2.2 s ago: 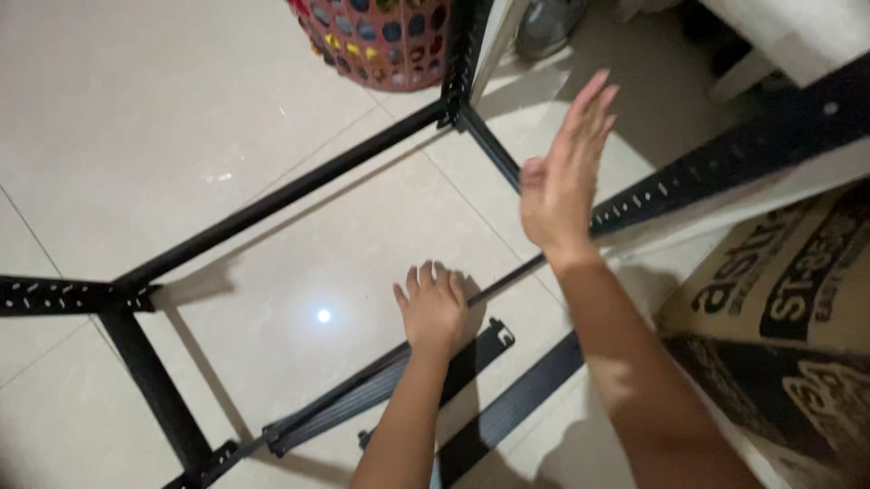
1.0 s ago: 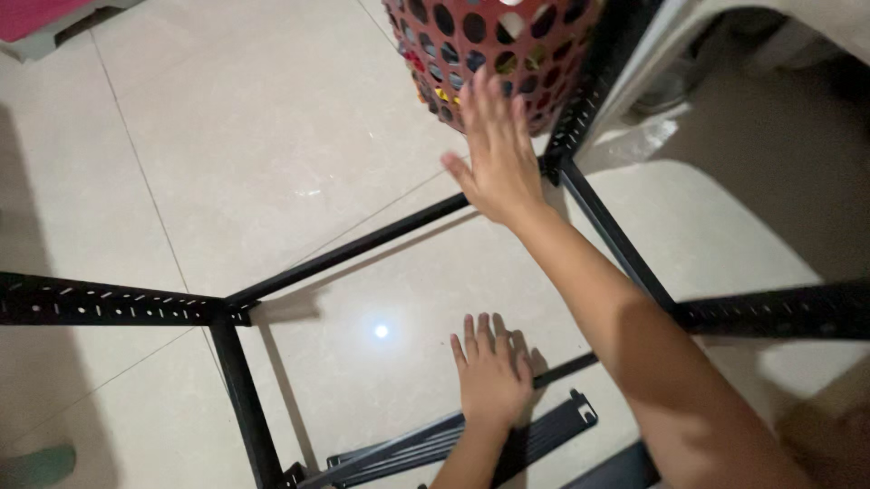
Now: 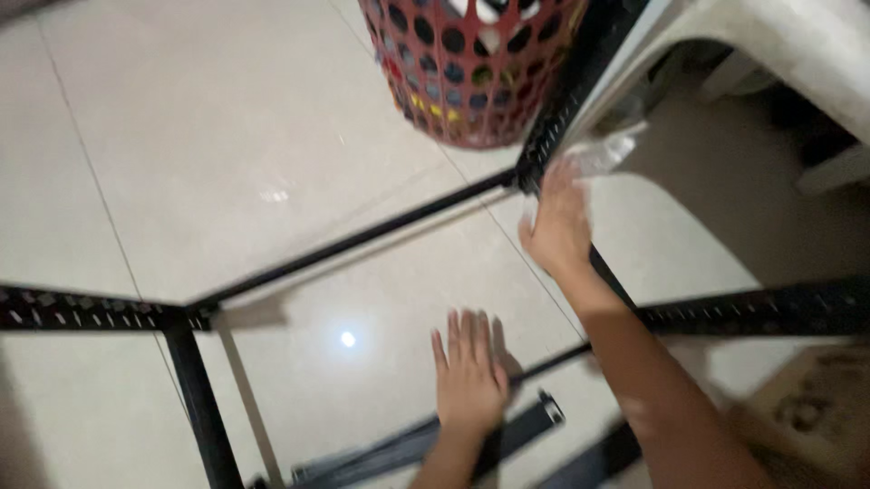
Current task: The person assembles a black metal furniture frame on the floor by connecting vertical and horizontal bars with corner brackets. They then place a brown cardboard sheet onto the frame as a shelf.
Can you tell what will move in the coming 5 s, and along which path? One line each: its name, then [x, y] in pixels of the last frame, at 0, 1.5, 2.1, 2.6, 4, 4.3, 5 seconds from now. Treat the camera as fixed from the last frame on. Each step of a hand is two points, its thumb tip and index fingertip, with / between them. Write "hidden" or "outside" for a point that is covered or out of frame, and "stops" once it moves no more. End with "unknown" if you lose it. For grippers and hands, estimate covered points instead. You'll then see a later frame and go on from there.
black metal shelf frame: [394, 326] [388, 370] [364, 396] [364, 420] stops
left hand: [492, 364]/[474, 316] [223, 427]/[156, 444] [311, 457]/[287, 430] [295, 442]/[259, 413] unknown
right hand: [519, 208]/[548, 155] [207, 388]/[204, 328] outside/[340, 433] [307, 480]/[276, 420] unknown

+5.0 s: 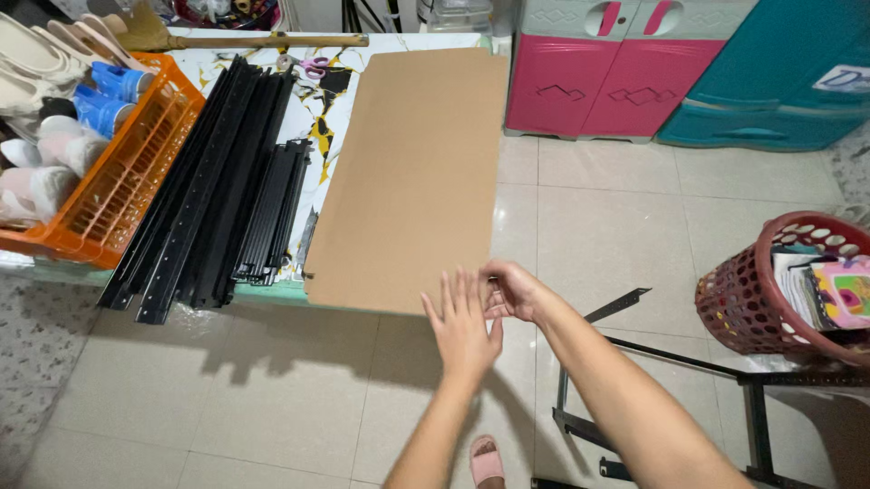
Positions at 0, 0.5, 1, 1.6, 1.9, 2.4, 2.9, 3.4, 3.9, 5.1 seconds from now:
brown cardboard shelf sheet: [408, 177] [467, 169] outside outside outside [862, 397] [767, 479] [752, 469] [732, 444] [711, 444]
left hand: [495, 316]/[473, 273] [535, 318]/[508, 271] [651, 353]/[653, 293] outside outside/[792, 454] [691, 429]/[714, 401] [660, 446]/[681, 432] [653, 450]/[673, 435] [648, 453]/[667, 438] [639, 456]/[664, 439]
right hand: [484, 265]/[478, 271] [519, 223]/[506, 216] [751, 250]/[770, 220] outside outside/[832, 480] [744, 432]/[739, 420] [708, 452]/[701, 446] [697, 461]/[689, 455] [688, 464]/[679, 457] [679, 484]/[680, 445]

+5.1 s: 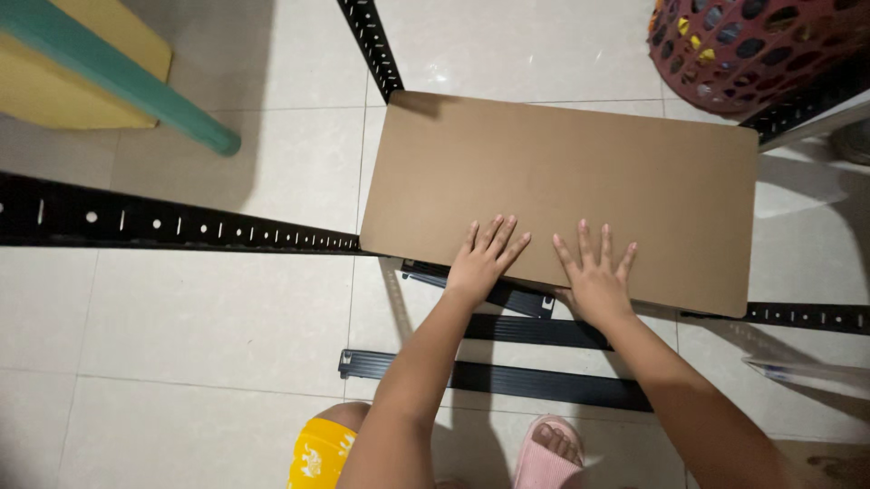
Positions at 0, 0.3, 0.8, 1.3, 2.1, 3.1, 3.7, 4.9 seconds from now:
brown cardboard shelf sheet: [564, 197] [556, 190] [540, 207] [528, 190] [530, 185] [515, 181] [525, 175] [533, 228]
black metal shelf frame: [557, 211] [557, 211] [557, 211] [558, 189] [566, 194] [573, 188] [568, 181] [551, 188]
left hand: [494, 267]/[529, 231] [485, 280]/[488, 239] [373, 260]/[318, 248] [340, 226]/[310, 212] [352, 239]/[327, 217] [354, 240]/[335, 217] [352, 241]/[332, 217] [340, 224]/[315, 202]
right hand: [552, 294]/[554, 236] [548, 288]/[549, 237] [415, 267]/[400, 221] [420, 251]/[382, 231] [429, 260]/[380, 227] [407, 229]/[382, 212] [420, 229]/[391, 208] [490, 352]/[451, 350]

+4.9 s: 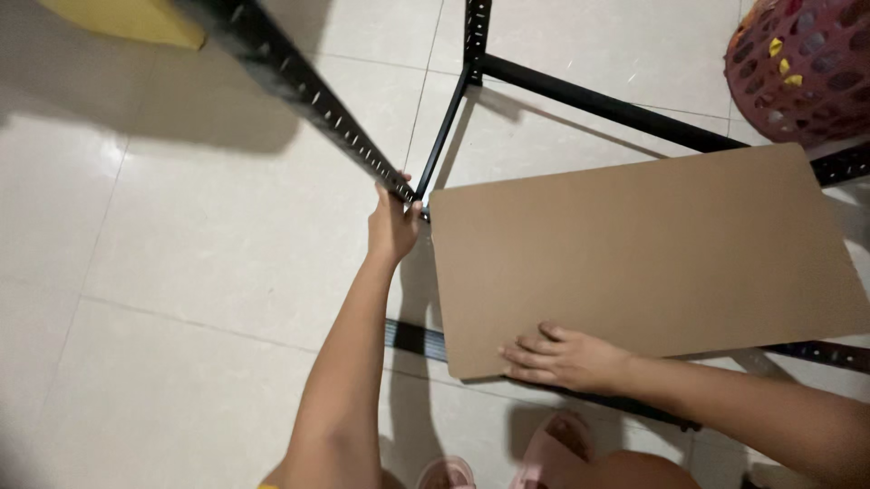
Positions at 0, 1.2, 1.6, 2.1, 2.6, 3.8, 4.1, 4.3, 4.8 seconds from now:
black metal shelf frame: [618, 211] [612, 143] [611, 146] [612, 142] [611, 149] [608, 153] [611, 147] stops
left hand: [416, 202]/[397, 173] [412, 198]/[409, 177] [410, 196]/[406, 168] [407, 195]/[401, 168] [408, 187]/[408, 159] [405, 196]/[400, 166] [408, 197]/[405, 168] stops
right hand: [546, 375]/[505, 363] [466, 194]/[468, 194] [410, 188]/[422, 177] [404, 142]/[417, 157] [422, 157]/[419, 160] [426, 175]/[422, 177] [423, 176]/[419, 181] [423, 180]/[422, 187] [423, 177]/[423, 180]

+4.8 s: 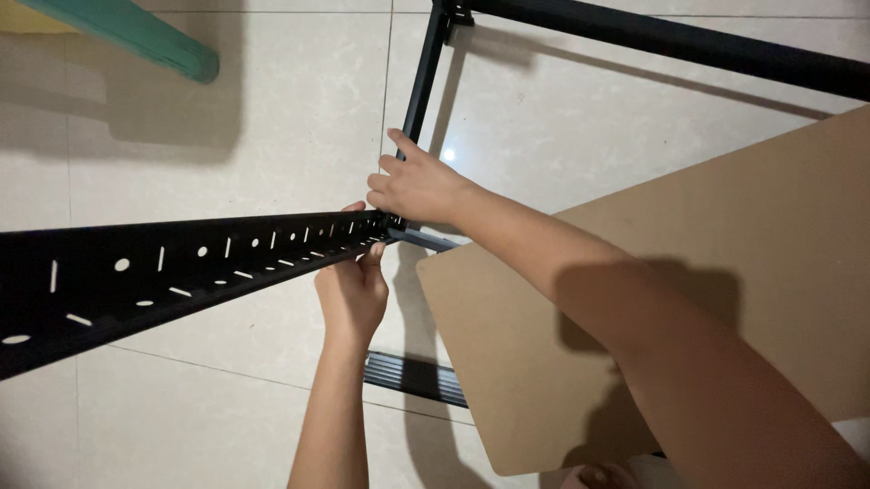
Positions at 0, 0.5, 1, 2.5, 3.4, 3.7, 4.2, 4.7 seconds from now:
brown cardboard shelf sheet: [677, 302] [677, 302] [677, 302] [765, 306] outside outside [805, 330] [785, 317]
black metal shelf frame: [647, 174] [654, 166] [673, 203] [773, 327] stops
left hand: [376, 246]/[364, 214] [374, 245]/[356, 210] [385, 244]/[363, 214] [654, 400]/[658, 307] outside outside [593, 335]/[643, 311] [618, 359]/[650, 308]
right hand: [393, 198]/[395, 199] [391, 199]/[384, 194] [420, 207]/[382, 177] [664, 399]/[688, 322] outside outside [697, 368]/[669, 328] [688, 371]/[652, 338]

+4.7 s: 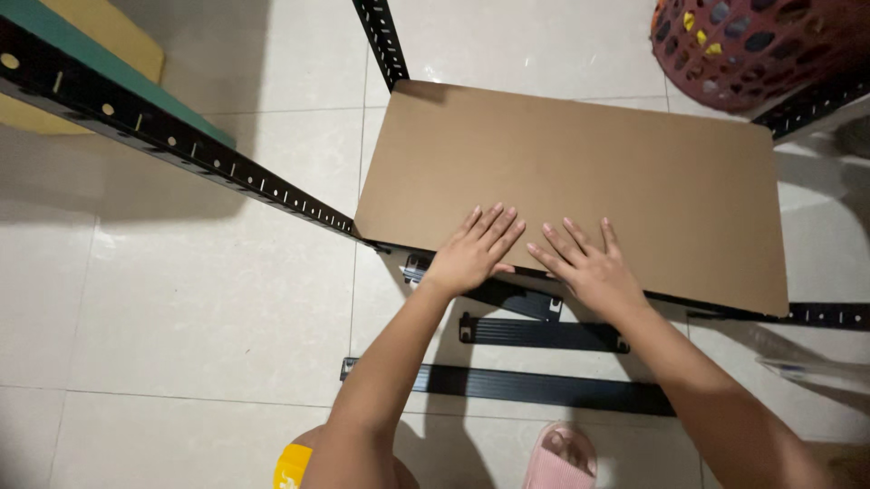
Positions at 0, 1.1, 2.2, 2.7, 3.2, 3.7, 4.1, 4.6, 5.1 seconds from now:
brown cardboard shelf sheet: [578, 193] [587, 197] [577, 187] [564, 184] stops
black metal shelf frame: [571, 204] [571, 204] [571, 204] [571, 204] [573, 185] [569, 184] [568, 184] [568, 190] [573, 191]
left hand: [514, 272]/[522, 222] [419, 193]/[388, 165] [535, 292]/[560, 221] [535, 278]/[579, 208] [538, 265]/[582, 213] [530, 270]/[572, 224] [526, 272]/[568, 225] [529, 278]/[570, 231] [551, 273]/[589, 233]
right hand: [563, 277]/[532, 250] [558, 273]/[522, 247] [591, 235]/[602, 199] [582, 243]/[589, 207] [593, 287]/[582, 230] [592, 286]/[582, 233] [593, 289]/[584, 231] [597, 293]/[589, 244] [621, 294]/[641, 234]

